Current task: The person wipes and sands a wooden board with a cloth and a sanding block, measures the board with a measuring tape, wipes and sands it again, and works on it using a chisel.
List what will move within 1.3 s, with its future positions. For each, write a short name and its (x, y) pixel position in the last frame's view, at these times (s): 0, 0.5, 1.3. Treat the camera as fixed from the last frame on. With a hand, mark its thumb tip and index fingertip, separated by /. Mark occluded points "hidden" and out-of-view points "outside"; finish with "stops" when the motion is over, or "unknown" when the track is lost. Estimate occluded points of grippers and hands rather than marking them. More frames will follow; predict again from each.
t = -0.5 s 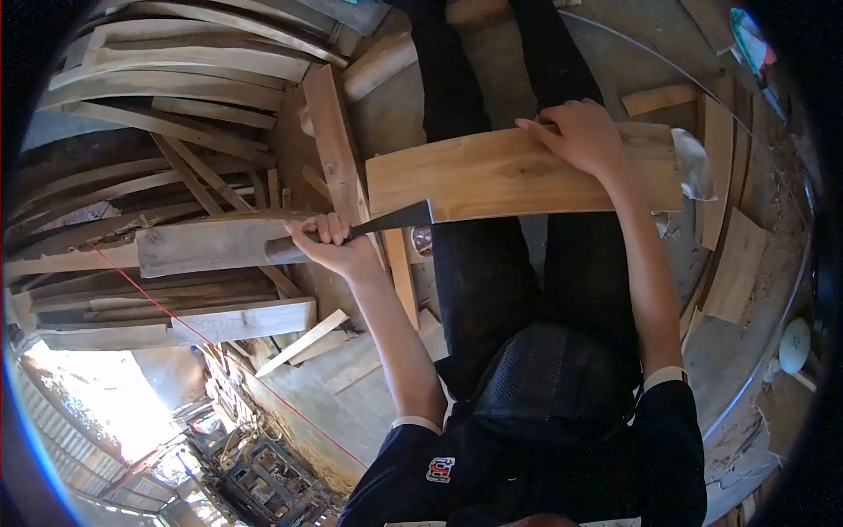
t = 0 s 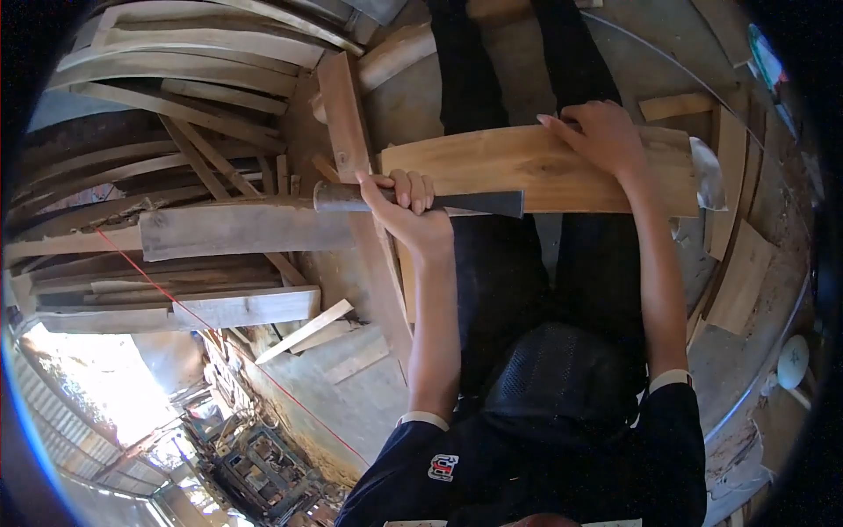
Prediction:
chisel with dark flat blade: (421, 200) (419, 197) (479, 196)
left hand: (357, 173)/(386, 188) (361, 166)/(396, 182) (420, 158)/(454, 176)

